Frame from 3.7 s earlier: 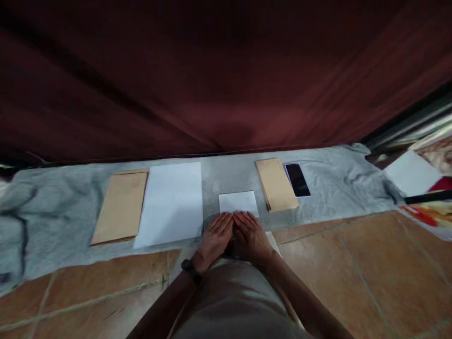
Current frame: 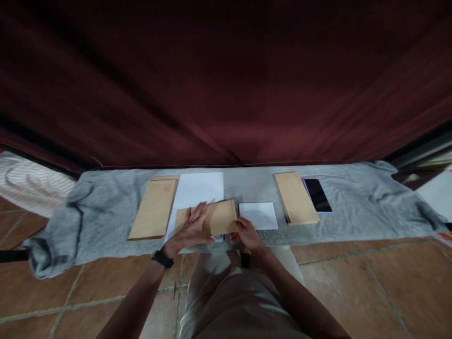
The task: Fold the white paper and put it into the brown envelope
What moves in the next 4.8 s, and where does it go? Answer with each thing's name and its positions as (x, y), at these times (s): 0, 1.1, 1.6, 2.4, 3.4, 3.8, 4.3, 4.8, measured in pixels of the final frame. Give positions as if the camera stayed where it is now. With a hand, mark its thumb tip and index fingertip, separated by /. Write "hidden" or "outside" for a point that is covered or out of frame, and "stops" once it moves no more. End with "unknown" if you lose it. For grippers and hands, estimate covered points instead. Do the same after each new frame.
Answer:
left hand: (212, 241)/(211, 204) (214, 234)/(217, 203) (214, 236)/(218, 205) (258, 243)/(255, 220) (254, 247)/(252, 227) (255, 244)/(253, 221) (255, 250)/(251, 225) (254, 249)/(246, 227)
right hand: (231, 221)/(231, 225) (240, 227)/(236, 226) (255, 230)/(249, 219) (259, 220)/(259, 207) (246, 220)/(240, 210) (256, 221)/(252, 209) (268, 227)/(264, 212) (272, 228)/(268, 213)

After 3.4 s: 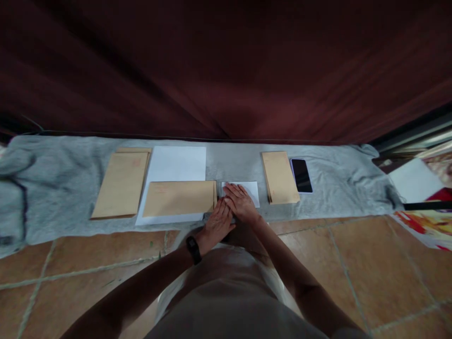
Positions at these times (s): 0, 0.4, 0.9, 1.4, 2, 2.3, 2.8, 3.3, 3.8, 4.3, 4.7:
left hand: (234, 224)/(233, 206) (235, 222)/(235, 201) (235, 228)/(232, 205) (233, 227)/(227, 206) (235, 226)/(233, 207) (240, 210)/(235, 193) (239, 203)/(235, 187) stops
right hand: (227, 200)/(222, 190) (237, 201)/(234, 189) (249, 206)/(247, 192) (253, 208)/(251, 193) (242, 219)/(238, 206) (245, 219)/(241, 205) (251, 217)/(249, 203) (246, 207)/(243, 194) (253, 202)/(251, 190) (255, 191)/(259, 182) (257, 190)/(255, 191)

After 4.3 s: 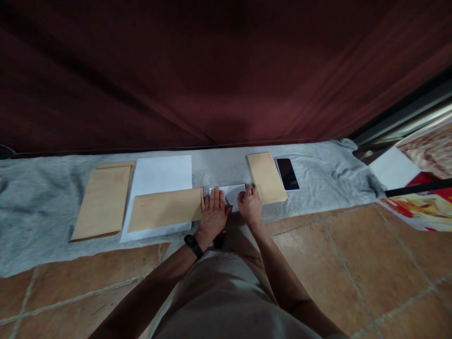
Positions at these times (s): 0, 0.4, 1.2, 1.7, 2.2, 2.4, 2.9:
left hand: (228, 208)/(222, 193) (228, 208)/(222, 193) (230, 224)/(228, 205) (221, 223)/(220, 202) (197, 221)/(191, 190) stops
right hand: (243, 194)/(246, 185) (245, 193)/(243, 194) (246, 192)/(247, 184) (231, 204)/(227, 193) (208, 206)/(202, 202) (199, 210)/(195, 209) (195, 202)/(192, 203)

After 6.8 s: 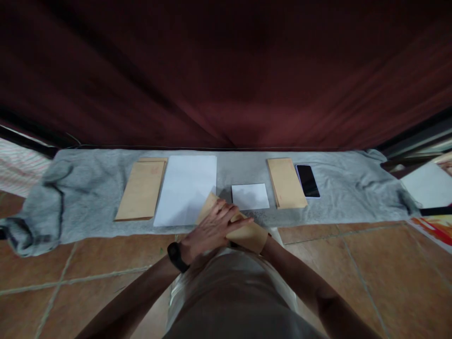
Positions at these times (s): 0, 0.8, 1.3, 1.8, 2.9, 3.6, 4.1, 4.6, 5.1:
folded white paper: (250, 196) (250, 196) (250, 196) (250, 196) (249, 197) (248, 197) (250, 199) (260, 198) (253, 204)
brown envelope with red stamp: (232, 225) (225, 216) (217, 212) (217, 212) (207, 203) stops
left hand: (228, 237)/(250, 219) (224, 228)/(242, 207) (221, 229)/(231, 202) (225, 225)/(238, 202) (214, 216)/(218, 187) stops

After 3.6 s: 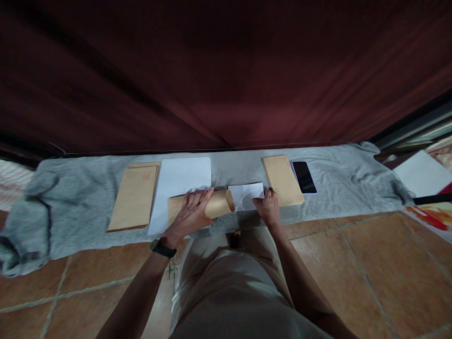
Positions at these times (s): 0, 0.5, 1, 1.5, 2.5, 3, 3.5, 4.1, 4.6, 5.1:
folded white paper: (246, 197) (247, 199) (258, 197) (251, 204) (249, 202) (243, 203) (242, 204) (243, 199) (244, 198) hidden
brown envelope with red stamp: (201, 206) (201, 206) (202, 207) (201, 207) (205, 206) (207, 205) (211, 205) (215, 204) stops
left hand: (211, 218)/(212, 189) (211, 219)/(212, 189) (211, 219)/(213, 189) (212, 220)/(214, 190) (215, 219)/(220, 189) (217, 220)/(221, 189) (220, 221)/(225, 190) (224, 220)/(228, 190) stops
right hand: (255, 199)/(262, 191) (258, 200)/(258, 200) (271, 201)/(268, 202) (266, 204)/(262, 204) (259, 204)/(259, 210) (254, 203)/(253, 210) (244, 205)/(243, 212) (240, 204)/(236, 208) (239, 204)/(238, 208) (240, 205)/(239, 209)

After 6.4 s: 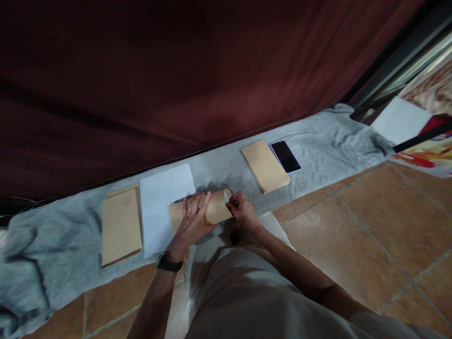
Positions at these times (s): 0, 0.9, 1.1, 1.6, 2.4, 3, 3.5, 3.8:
brown envelope with red stamp: (201, 212) (201, 211) (202, 212) (218, 179) (223, 176) (222, 181) stops
left hand: (216, 223)/(209, 194) (216, 224)/(210, 194) (216, 224)/(210, 194) (214, 214)/(219, 194) (229, 217)/(236, 202) (225, 217)/(232, 207) stops
right hand: (228, 205)/(231, 202) (232, 208)/(233, 210) (231, 208)/(232, 210) (238, 196)/(241, 197) (235, 199)/(240, 202) (231, 203)/(233, 204) (243, 205)/(244, 209) (236, 203)/(228, 197)

